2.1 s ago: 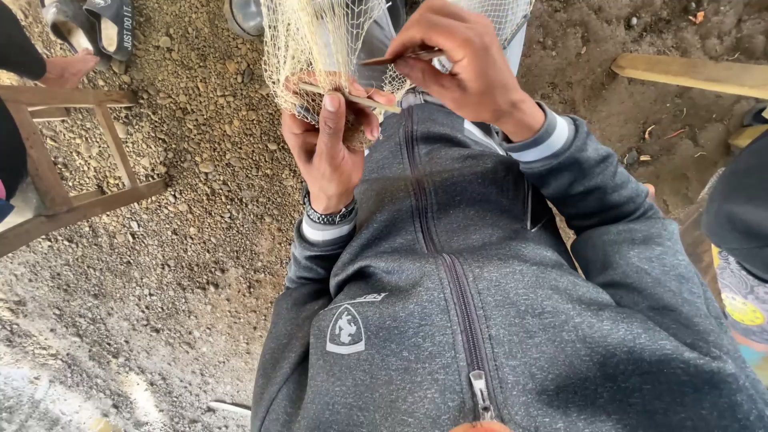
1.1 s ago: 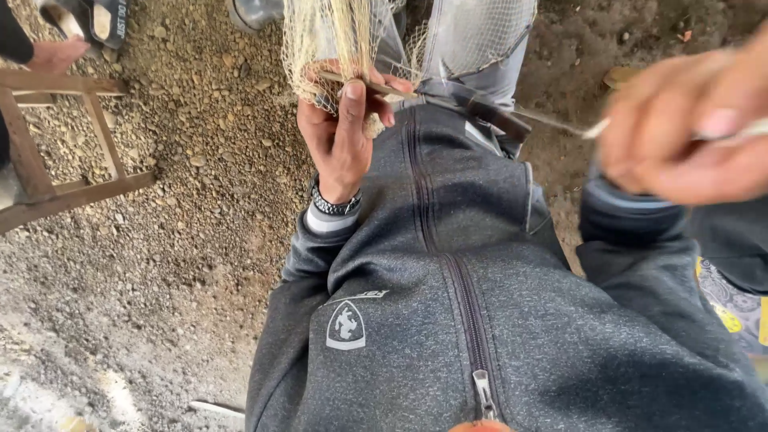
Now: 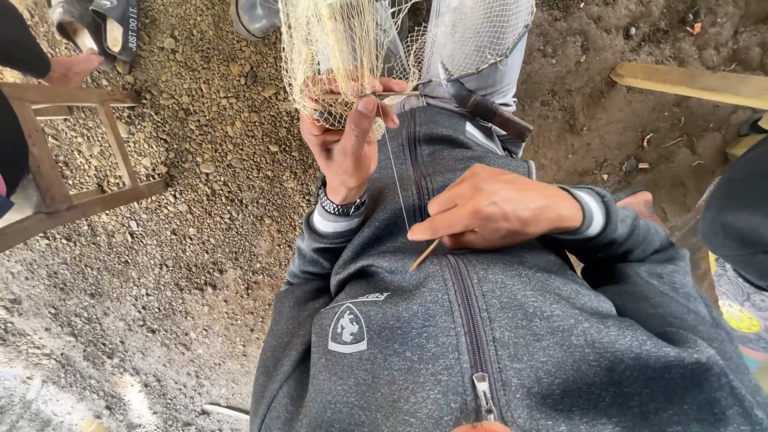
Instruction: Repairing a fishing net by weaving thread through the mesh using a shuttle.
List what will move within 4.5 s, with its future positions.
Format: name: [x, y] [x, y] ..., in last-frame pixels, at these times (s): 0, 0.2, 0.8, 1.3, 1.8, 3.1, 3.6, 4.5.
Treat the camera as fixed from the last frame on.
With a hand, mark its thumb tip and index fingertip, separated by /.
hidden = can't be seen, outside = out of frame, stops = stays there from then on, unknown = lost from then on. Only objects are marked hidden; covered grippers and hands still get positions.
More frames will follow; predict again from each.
wooden netting shuttle with thread: [430, 250] [435, 244] [384, 247] [363, 246] [432, 35] [601, 221] [450, 201] [444, 211]
thin flat mesh gauge stick: [372, 95] [373, 93] [382, 112] [384, 107] [368, 94] [377, 82] [381, 91] [361, 99]
left hand: [368, 107]/[380, 131] [366, 103]/[367, 136] [378, 119]/[386, 106] [394, 115]/[368, 106] [359, 96]/[351, 101] [363, 82]/[371, 93] [375, 94]/[375, 104] [352, 106]/[368, 100]
right hand: [435, 240]/[409, 237] [438, 233]/[410, 237] [397, 235]/[377, 242] [379, 238]/[359, 230] [467, 10]/[445, 12] [698, 207]/[580, 171] [456, 165]/[430, 162] [431, 191]/[409, 181]

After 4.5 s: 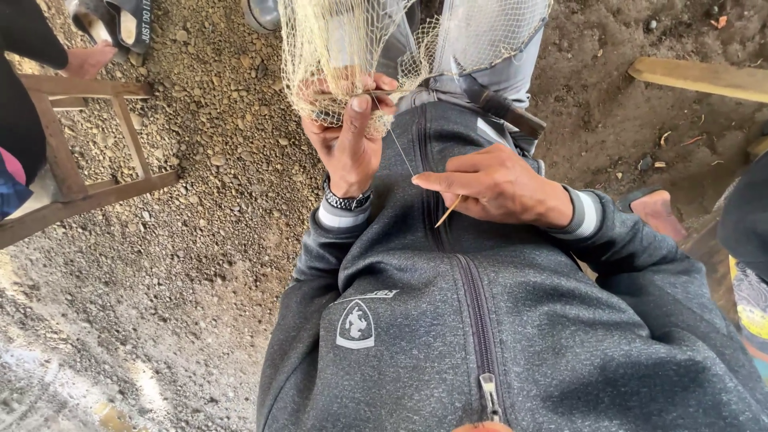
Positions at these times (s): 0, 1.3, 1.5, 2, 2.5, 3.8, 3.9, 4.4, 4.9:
cream mesh fishing net: [340, 50] [343, 36] [343, 38] [345, 38] [348, 38] [374, 50] [374, 52] [375, 41] [378, 41]
wooden netting shuttle with thread: [451, 209] [461, 22] [424, 40] [393, 58] [393, 59] [451, 210] [447, 209] [424, 205] [429, 189]
thin flat mesh gauge stick: [370, 94] [364, 82] [366, 83] [370, 80] [373, 84] [396, 102] [397, 102] [401, 99] [404, 104]
left hand: [360, 100]/[377, 95] [361, 85]/[340, 72] [365, 87]/[361, 87] [369, 85]/[355, 83] [372, 84]/[351, 78] [396, 106]/[403, 112] [399, 118]/[404, 136] [385, 97]/[409, 88] [381, 97]/[402, 88]
right hand: [439, 188]/[416, 178] outside [422, 19]/[415, 34] [402, 44]/[392, 35] [402, 44]/[391, 38] [450, 199]/[434, 181] [444, 198]/[427, 182] [418, 190]/[397, 169] [428, 169]/[411, 155]

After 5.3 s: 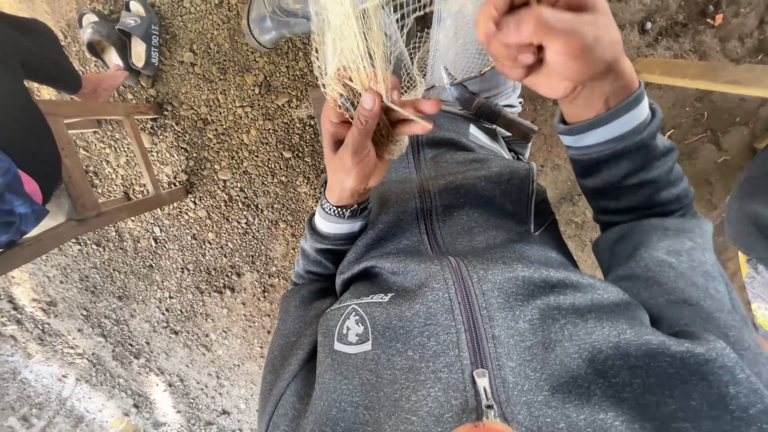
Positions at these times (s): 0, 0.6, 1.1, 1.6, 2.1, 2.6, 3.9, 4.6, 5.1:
cream mesh fishing net: [360, 50] [322, 46] [329, 47] [330, 45] [333, 46] [334, 48] [342, 48] [352, 60] [341, 56]
wooden netting shuttle with thread: [441, 148] [486, 42] [400, 51] [393, 60] [393, 61] [391, 65] [613, 73] [444, 228] [345, 262]
thin flat mesh gauge stick: [389, 104] [348, 95] [359, 102] [361, 102] [363, 103] [364, 103] [373, 89] [380, 111] [378, 101]
left hand: [370, 100]/[382, 123] [337, 94]/[336, 90] [342, 96]/[329, 126] [346, 95]/[334, 114] [345, 97]/[335, 120] [345, 99]/[329, 124] [358, 92]/[368, 91] [379, 110]/[384, 122] [309, 143]/[376, 94]
right hand: [502, 31]/[480, 40] [484, 3]/[437, 43] [387, 54]/[385, 54] [389, 60]/[385, 60] [390, 61]/[388, 60] [388, 64]/[385, 63] [595, 87]/[584, 72] [446, 224]/[420, 232] [359, 279]/[327, 231]

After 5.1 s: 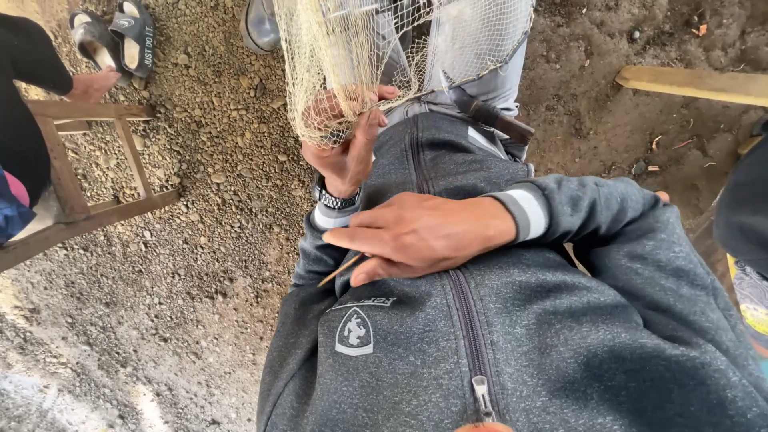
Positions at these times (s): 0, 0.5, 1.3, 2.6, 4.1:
wooden netting shuttle with thread: [346, 266] [419, 3] [397, 71] [448, 210] [403, 206]
thin flat mesh gauge stick: [378, 106] [362, 93] [371, 103] [376, 108] [377, 91]
left hand: [309, 147]/[376, 98] [356, 93]/[352, 104] [366, 103]/[330, 83] [372, 111]/[383, 106] [380, 99]/[361, 80]
right hand: [360, 283]/[327, 235] [482, 12]/[497, 40] [406, 65]/[407, 60] [441, 188]/[419, 181] [436, 188]/[413, 175]

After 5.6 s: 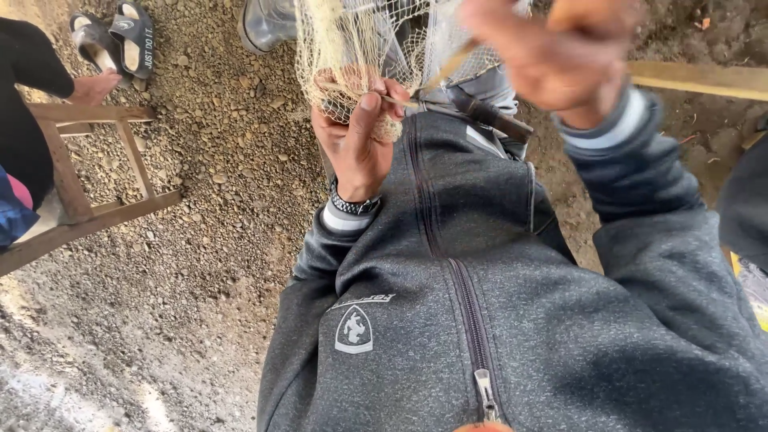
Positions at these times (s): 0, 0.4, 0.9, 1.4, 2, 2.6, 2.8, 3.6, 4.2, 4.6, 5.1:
cream mesh fishing net: [348, 50] [338, 51] [338, 54] [341, 53] [345, 54] [343, 55] [341, 54] [349, 56] [350, 52] [355, 50] [312, 51]
wooden netting shuttle with thread: [456, 60] [405, 55] [396, 63] [395, 66] [390, 73] [515, 230] [491, 226] [412, 214] [414, 195] [413, 146] [410, 25]
thin flat mesh gauge stick: [379, 96] [370, 94] [370, 95] [373, 97] [377, 102] [381, 96] [381, 91] [376, 106] [376, 107] [380, 102] [363, 97]
left hand: [369, 99]/[370, 97] [363, 99]/[370, 97] [365, 94]/[367, 93] [368, 96]/[362, 88] [371, 100]/[372, 90] [374, 94]/[373, 96] [372, 93]/[375, 111] [368, 108]/[380, 94] [373, 113]/[357, 93] [364, 96]/[384, 104] [343, 97]/[353, 91]
right hand: [472, 16]/[447, 20] [424, 35]/[410, 36] [410, 42]/[398, 36] [399, 53]/[403, 44] [400, 64]/[396, 55] [484, 196]/[508, 214] [442, 145]/[420, 114] [409, 191]/[389, 177] [407, 172]/[391, 161] [469, 21]/[457, 40] [387, 56]/[348, 63]

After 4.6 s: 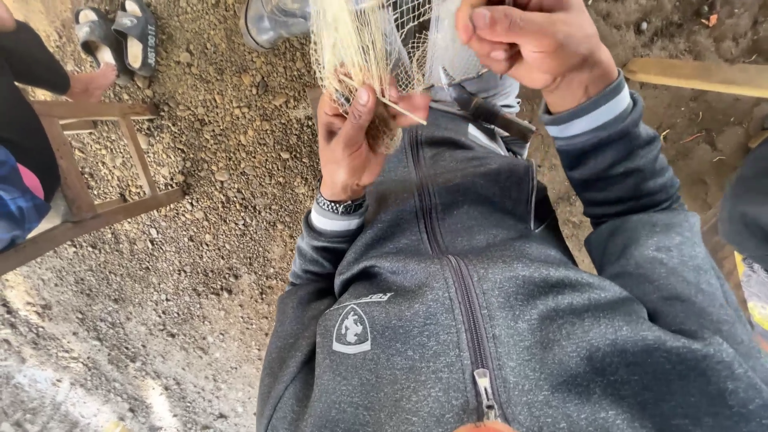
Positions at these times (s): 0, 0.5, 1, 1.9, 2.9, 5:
cream mesh fishing net: [360, 48] [317, 49] [334, 44] [337, 47] [337, 46] [347, 52]
wooden netting shuttle with thread: [416, 145] [416, 23] [415, 54] [380, 69] [379, 72] [488, 82]
thin flat mesh gauge stick: [384, 101] [367, 95] [358, 94] [364, 101] [366, 99] [379, 104]
left hand: [368, 95]/[387, 102] [347, 95]/[357, 89] [337, 91]/[343, 97] [344, 94]/[339, 108] [346, 90]/[348, 89] [370, 108]/[362, 134]
right hand: [474, 21]/[462, 40] [392, 54]/[353, 61] [421, 54]/[411, 49] [377, 70]/[369, 65] [376, 71]/[368, 65] [490, 58]/[508, 68]

